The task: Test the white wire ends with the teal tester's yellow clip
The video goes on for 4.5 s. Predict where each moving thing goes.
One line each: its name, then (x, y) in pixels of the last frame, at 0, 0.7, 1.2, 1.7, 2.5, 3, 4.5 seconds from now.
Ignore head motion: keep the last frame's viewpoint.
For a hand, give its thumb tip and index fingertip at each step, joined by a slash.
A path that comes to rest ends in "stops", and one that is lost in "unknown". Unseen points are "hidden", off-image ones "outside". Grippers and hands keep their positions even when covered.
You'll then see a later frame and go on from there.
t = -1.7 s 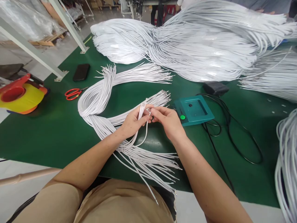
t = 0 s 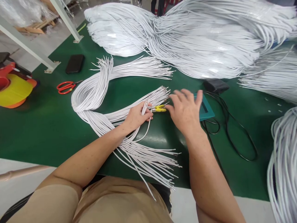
single white wire: (148, 129) (141, 139) (157, 143) stops
single white wire: hidden hidden (148, 116) (144, 126) (146, 127) stops
left hand: (153, 115)/(152, 107) (150, 111)/(149, 107) (155, 118)/(153, 120) (152, 114)/(150, 105) (153, 116)/(146, 114) (155, 116)/(142, 114) (153, 115)/(152, 105)
right hand: (170, 104)/(170, 99) (140, 132)/(142, 135) (151, 107)/(154, 109) (162, 99)/(160, 103) (154, 106)/(153, 109) (157, 97)/(153, 110) (166, 109)/(162, 107)

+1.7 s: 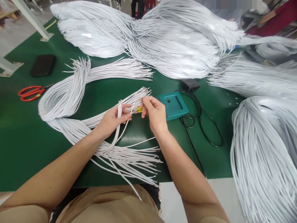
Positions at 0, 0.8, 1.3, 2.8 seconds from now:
left hand: (132, 115)/(131, 106) (133, 116)/(127, 115) (134, 116)/(122, 115) (134, 115)/(133, 105)
right hand: (139, 99)/(139, 103) (132, 106)/(133, 110) (134, 97)/(132, 110) (146, 109)/(143, 107)

